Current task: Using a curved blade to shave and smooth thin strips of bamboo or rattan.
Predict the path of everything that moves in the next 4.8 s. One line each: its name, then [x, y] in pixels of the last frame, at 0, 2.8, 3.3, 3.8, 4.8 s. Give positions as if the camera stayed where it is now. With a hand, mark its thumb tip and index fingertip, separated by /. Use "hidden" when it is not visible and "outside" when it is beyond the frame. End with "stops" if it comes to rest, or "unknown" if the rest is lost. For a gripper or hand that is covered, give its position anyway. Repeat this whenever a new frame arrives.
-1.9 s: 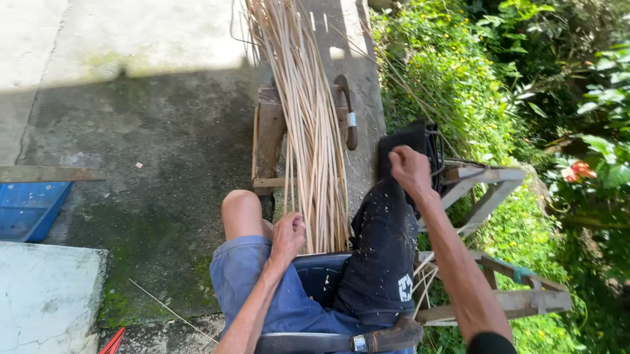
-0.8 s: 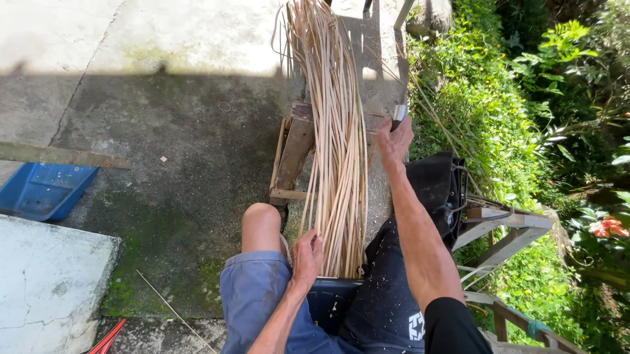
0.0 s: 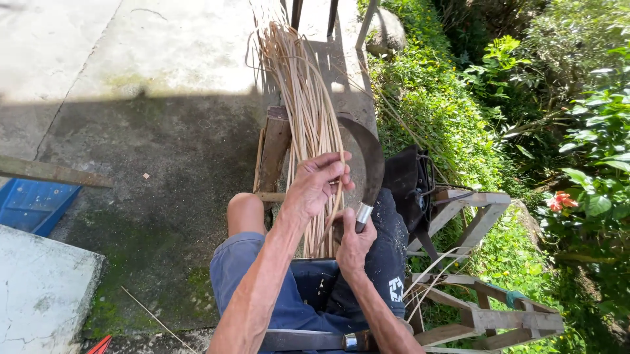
curved sickle with wooden handle: [373, 177] [325, 223] [371, 159] [368, 201] [355, 227]
thin rattan strip: [335, 128] [289, 277] [305, 239] [316, 256] [270, 182]
left hand: [339, 163]/[347, 153] [277, 319]/[278, 314] unknown
right hand: [350, 210]/[343, 214] [295, 248]/[301, 252] [337, 172]/[342, 178] [340, 228]/[343, 219] [326, 251]/[330, 240]

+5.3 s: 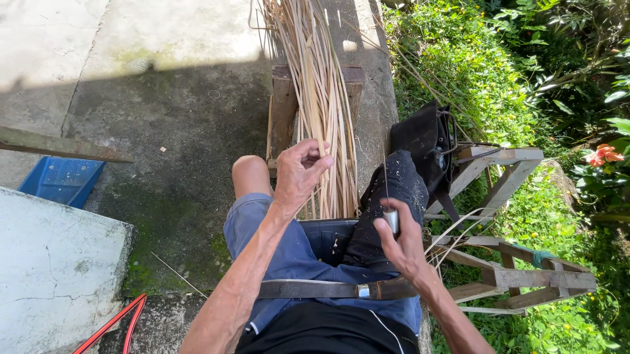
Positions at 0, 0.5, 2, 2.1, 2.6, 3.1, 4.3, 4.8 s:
curved sickle with wooden handle: [388, 197] [383, 239] [395, 227] [396, 227] [401, 213] [422, 179] [433, 132] [433, 132]
thin rattan strip: [319, 133] [347, 129] [321, 108] [327, 93] [281, 120] [269, 114] [210, 96] [233, 88]
left hand: [333, 159]/[329, 149] [344, 165]/[340, 163] [315, 151]/[324, 152] [315, 165]/[324, 167] [298, 187]/[306, 190] [283, 178]/[278, 158] [195, 175]/[196, 147] [217, 159]/[222, 129]
right hand: [379, 220]/[384, 207] [401, 258]/[404, 260] [401, 244]/[406, 252] [402, 244]/[407, 251] [406, 232]/[412, 247] [425, 202]/[423, 218] [432, 154]/[423, 178] [432, 154]/[424, 175]

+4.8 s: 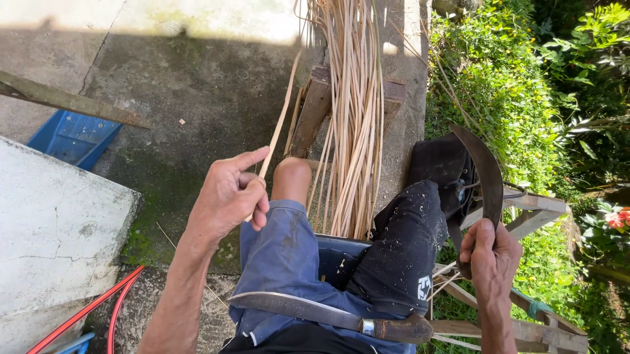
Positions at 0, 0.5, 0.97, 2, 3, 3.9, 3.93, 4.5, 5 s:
curved sickle with wooden handle: [491, 197] [494, 199] [486, 211] [467, 197] [465, 202] [465, 202] [464, 201] [461, 209] [448, 218]
thin rattan strip: [285, 106] [320, 97] [330, 94] [330, 87] [315, 98] [231, 252] stops
left hand: [258, 187]/[266, 150] [295, 133]/[302, 114] [313, 130]/[317, 109] [313, 128]/[315, 111] [290, 146]/[294, 126] [242, 207]/[243, 210] [238, 200]/[240, 202] [345, 181]/[345, 186] [348, 179]/[345, 185]
right hand: [485, 220]/[469, 238] [488, 223]/[471, 239] [481, 231]/[467, 248] [464, 218]/[452, 232] [461, 223]/[449, 237] [461, 224]/[449, 236] [460, 223]/[448, 236] [438, 228]/[439, 231] [427, 231]/[429, 238]

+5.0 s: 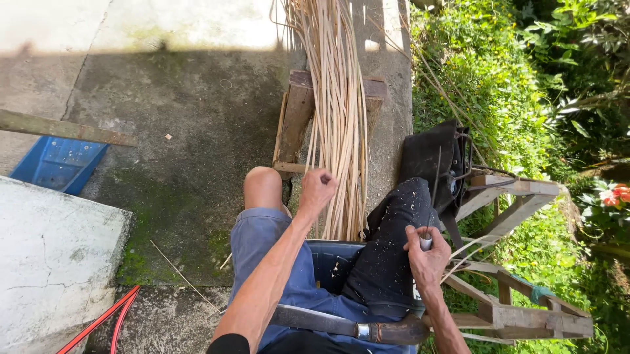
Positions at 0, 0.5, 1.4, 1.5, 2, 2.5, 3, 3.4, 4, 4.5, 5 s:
curved sickle with wooden handle: [431, 211] [417, 183] outside outside [435, 187] [579, 144] [525, 200] [465, 252] [446, 214] [397, 253] [396, 238]
thin rattan strip: [330, 148] [358, 44] [493, 197] [496, 209] [430, 223] [506, 202] [471, 183] [463, 173] [450, 178] [456, 172] [440, 167]
left hand: [331, 181]/[329, 187] [363, 85]/[376, 80] [385, 242]/[393, 250] [378, 255]/[386, 262] [373, 352]/[380, 349] [356, 352]/[371, 340] [376, 296]/[382, 302] [405, 270]/[417, 252] [412, 291]/[419, 268] [403, 272]/[406, 279] [396, 280]/[407, 260]
right hand: [412, 226]/[414, 233] [385, 201]/[384, 206] outside outside/[629, 155] [422, 195]/[424, 195] [523, 153]/[531, 157] [515, 210]/[499, 203] [449, 258]/[451, 236] [447, 235]/[451, 231] [408, 267]/[421, 259] [415, 236]/[417, 225]

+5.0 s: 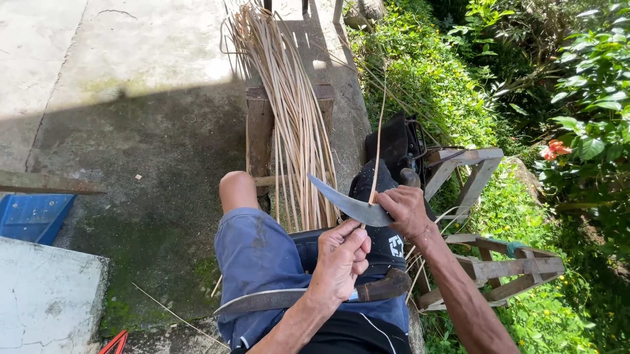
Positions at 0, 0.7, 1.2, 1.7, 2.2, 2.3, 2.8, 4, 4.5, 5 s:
curved sickle with wooden handle: [364, 210] [365, 203] [384, 154] [389, 138] [371, 156] [373, 176] [349, 205] [365, 224] [446, 179] [398, 136]
thin rattan strip: [380, 133] [369, 131] [366, 185] [364, 180] [353, 183] [355, 177] [360, 172] [380, 182] [380, 194] [407, 199]
left hand: [366, 237]/[373, 220] [355, 244]/[362, 229] [340, 253]/[351, 234] outside/[282, 348] [341, 227]/[347, 207] [343, 223]/[350, 204] [353, 224]/[361, 207] [365, 226]/[374, 222] [360, 256]/[372, 239] [383, 331]/[406, 312]
right hand: [380, 205]/[379, 193] [379, 199]/[384, 194] [364, 162]/[357, 169] [368, 146]/[368, 157] [361, 168]/[356, 181] [359, 184]/[361, 189] [353, 201]/[366, 201] [367, 229]/[379, 220] [419, 179]/[414, 190] [397, 132]/[380, 142]

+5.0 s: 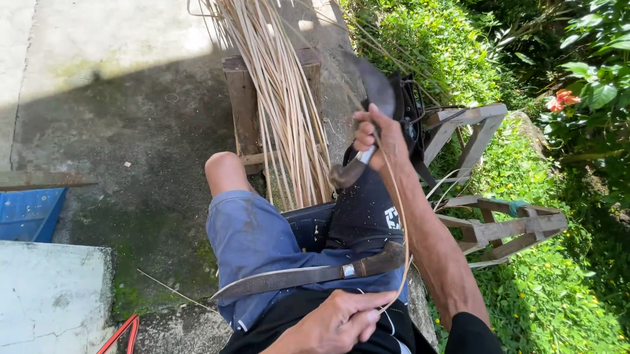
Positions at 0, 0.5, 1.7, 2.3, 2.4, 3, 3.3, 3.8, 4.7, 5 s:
curved sickle with wooden handle: [380, 110] [434, 128] [383, 198] [381, 180] [435, 152] [401, 162] [376, 200] [395, 171] [553, 118] [478, 140]
thin rattan strip: [392, 177] [402, 178] [399, 170] [389, 163] [411, 180] [392, 178] [385, 173] [383, 177] [469, 184] [411, 191]
left hand: [372, 312]/[394, 292] [353, 302]/[365, 275] [384, 210]/[392, 215] [381, 215]/[392, 213] [382, 220]/[393, 211] [373, 215]/[386, 200] [366, 206]/[378, 191] [359, 221]/[372, 210] [329, 313]/[346, 294] [335, 313]/[347, 300]
right hand: [379, 106]/[362, 118] [406, 133]/[409, 138] [384, 211]/[399, 205] [397, 171]/[403, 170] [413, 160]/[417, 165] [390, 173]/[401, 175] [380, 189]/[393, 195] [388, 170]/[396, 176] [513, 112]/[504, 124] [436, 139]/[437, 147]

